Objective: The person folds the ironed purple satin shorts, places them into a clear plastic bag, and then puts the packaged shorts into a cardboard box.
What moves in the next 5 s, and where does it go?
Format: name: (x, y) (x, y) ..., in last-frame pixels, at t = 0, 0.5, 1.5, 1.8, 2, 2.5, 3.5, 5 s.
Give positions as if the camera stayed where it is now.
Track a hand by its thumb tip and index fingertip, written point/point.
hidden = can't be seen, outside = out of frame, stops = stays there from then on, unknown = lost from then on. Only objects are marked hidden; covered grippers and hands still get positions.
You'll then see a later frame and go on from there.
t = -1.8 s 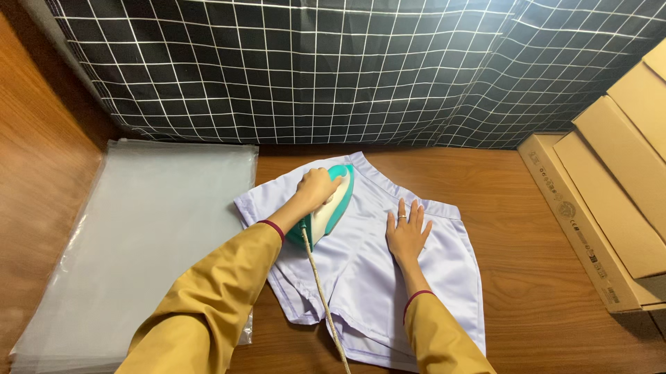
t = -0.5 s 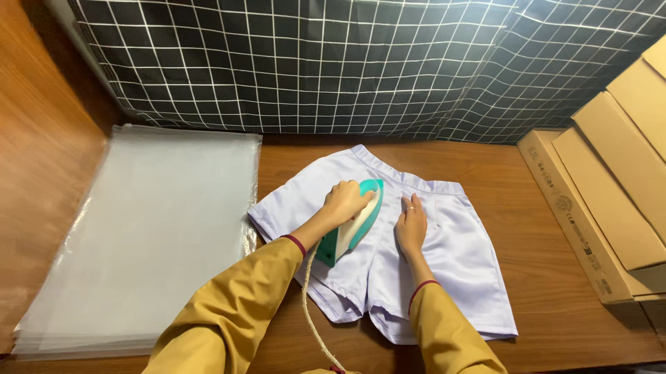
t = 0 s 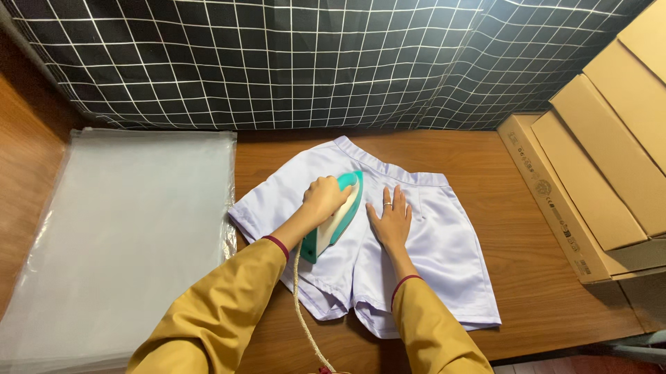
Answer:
teal and white iron: (334, 215) (293, 207) (328, 214) (296, 209) (301, 204) (346, 220) (288, 208) (340, 223)
left hand: (351, 189)/(332, 191) (305, 177)/(292, 187) (343, 186)/(327, 192) (307, 178)/(294, 189) (325, 185)/(309, 189) (365, 196)/(346, 196) (323, 179)/(304, 180) (364, 194)/(345, 197)
right hand: (367, 205)/(386, 190) (368, 205)/(387, 190) (368, 207)/(388, 192) (369, 207)/(389, 193) (377, 205)/(389, 194) stops

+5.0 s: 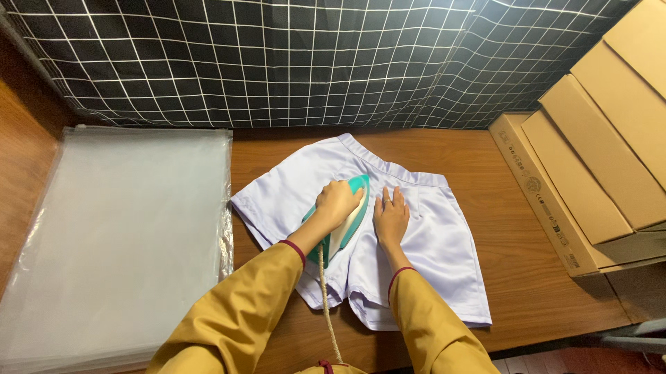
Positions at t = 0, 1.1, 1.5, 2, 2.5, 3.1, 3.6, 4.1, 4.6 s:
teal and white iron: (338, 219) (334, 221) (320, 217) (304, 203) (348, 225) (308, 208) (336, 231) (341, 215) (313, 215)
purple satin shorts: (364, 230) (366, 227) (363, 226) (364, 225) (367, 228) (366, 227) (365, 228) (370, 217) (366, 212)
left hand: (361, 190)/(343, 193) (359, 198)/(338, 200) (338, 189)/(320, 198) (321, 174)/(304, 182) (370, 197)/(352, 203) (325, 177)/(310, 183) (361, 199)/(343, 210) (360, 185)/(343, 190) (330, 186)/(314, 194)
right hand: (377, 199)/(385, 189) (381, 200)/(391, 188) (381, 199)/(391, 188) (381, 199)/(391, 188) (382, 200)/(392, 188) (381, 201)/(391, 189) (372, 219)/(380, 207) (372, 207)/(384, 197) (370, 203)/(382, 192)

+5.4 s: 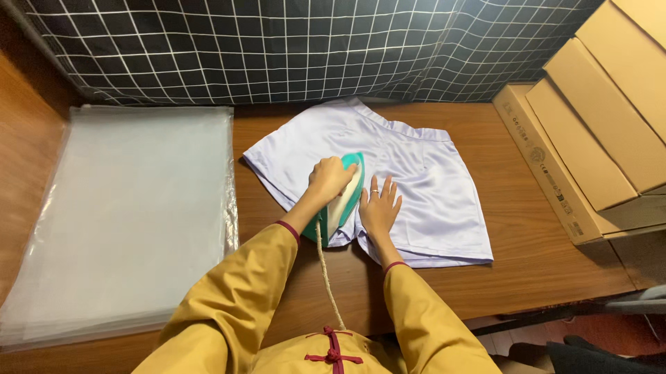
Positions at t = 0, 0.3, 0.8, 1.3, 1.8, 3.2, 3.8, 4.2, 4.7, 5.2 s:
teal and white iron: (338, 198) (332, 197) (301, 189) (305, 189) (326, 189) (293, 193) (340, 183) (346, 175) (333, 189) (341, 186)
purple satin shorts: (367, 182) (369, 180) (371, 181) (369, 184) (380, 172) (388, 174) (388, 177) (388, 177) (390, 175) (389, 170)
left hand: (356, 167)/(343, 178) (347, 165)/(332, 172) (314, 161)/(296, 168) (319, 158)/(303, 166) (340, 158)/(322, 165) (304, 164)/(292, 175) (355, 144)/(345, 157) (315, 137)/(317, 153) (282, 172)/(280, 165) (294, 144)/(303, 140)
right hand: (364, 191)/(375, 179) (364, 192)/(375, 180) (361, 192)/(375, 178) (359, 192)/(374, 179) (371, 186)/(382, 171) (382, 193)/(389, 174) (352, 154)/(350, 154) (345, 145)/(351, 156) (323, 152)/(332, 145) (334, 155)/(333, 145)

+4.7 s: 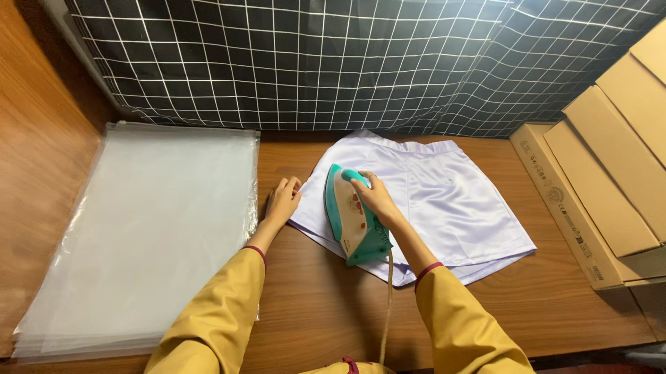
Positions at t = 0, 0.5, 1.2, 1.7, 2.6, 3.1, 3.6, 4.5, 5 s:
teal and white iron: (354, 217) (360, 214) (357, 226) (357, 236) (342, 230) (381, 234) (366, 234) (344, 208) (354, 226)
left hand: (300, 195)/(299, 188) (314, 168)/(322, 165) (313, 172)/(320, 165) (307, 188)/(313, 179) (304, 194)/(313, 181) (312, 193)/(312, 180) (316, 180)/(313, 186) (312, 186)/(315, 173) (312, 185)/(315, 173)
right hand: (347, 181)/(354, 173) (356, 183)/(354, 172) (353, 211)/(341, 196) (356, 219)/(342, 204) (343, 191)/(349, 179) (393, 198)/(390, 189) (369, 198)/(364, 184) (346, 168)/(343, 159) (350, 192)/(341, 181)

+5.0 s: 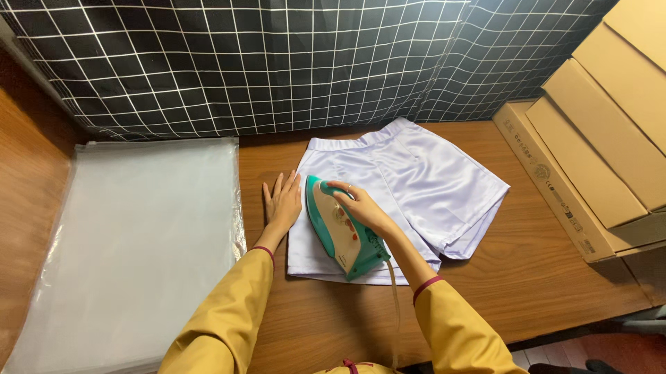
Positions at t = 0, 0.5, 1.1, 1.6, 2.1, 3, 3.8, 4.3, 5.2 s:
teal and white iron: (342, 229) (338, 213) (358, 232) (335, 214) (350, 231) (352, 216) (354, 228) (354, 220) (355, 225)
purple satin shorts: (389, 197) (389, 195) (391, 196) (387, 197) (386, 197) (373, 203) (370, 209) (368, 207) (369, 213)
left hand: (298, 189)/(300, 175) (298, 187)/(299, 174) (298, 189)/(302, 178) (301, 180)/(306, 169) (303, 180)/(306, 168) (312, 188)/(314, 173) (311, 194)/(311, 181) stops
right hand: (335, 194)/(325, 183) (330, 177)/(321, 168) (355, 191)/(347, 179) (337, 175)/(332, 168) (347, 191)/(341, 181) (344, 179)/(348, 172) (353, 193)/(359, 181) (343, 181)/(350, 175) (344, 185)/(351, 175)

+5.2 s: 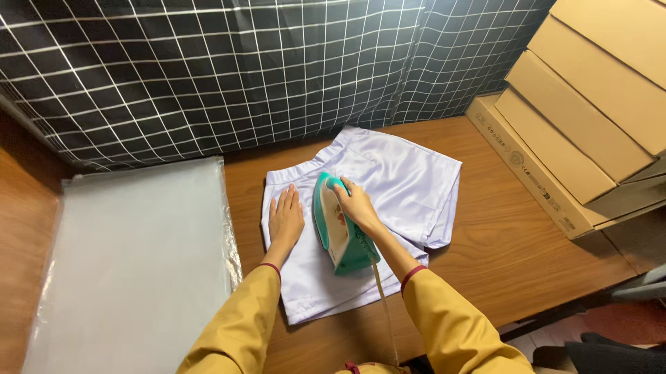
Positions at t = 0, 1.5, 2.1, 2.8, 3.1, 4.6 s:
teal and white iron: (341, 225) (341, 216) (343, 225) (328, 232) (311, 223) (335, 256)
left hand: (299, 205)/(296, 193) (294, 196)/(295, 184) (294, 196)/(294, 184) (271, 201)/(272, 190) (269, 204)/(271, 189) (265, 212)/(268, 197)
right hand: (326, 188)/(333, 179) (326, 181)/(326, 174) (338, 188)/(341, 181) (310, 198)/(312, 187) (296, 188)/(297, 180) (328, 239)/(314, 228)

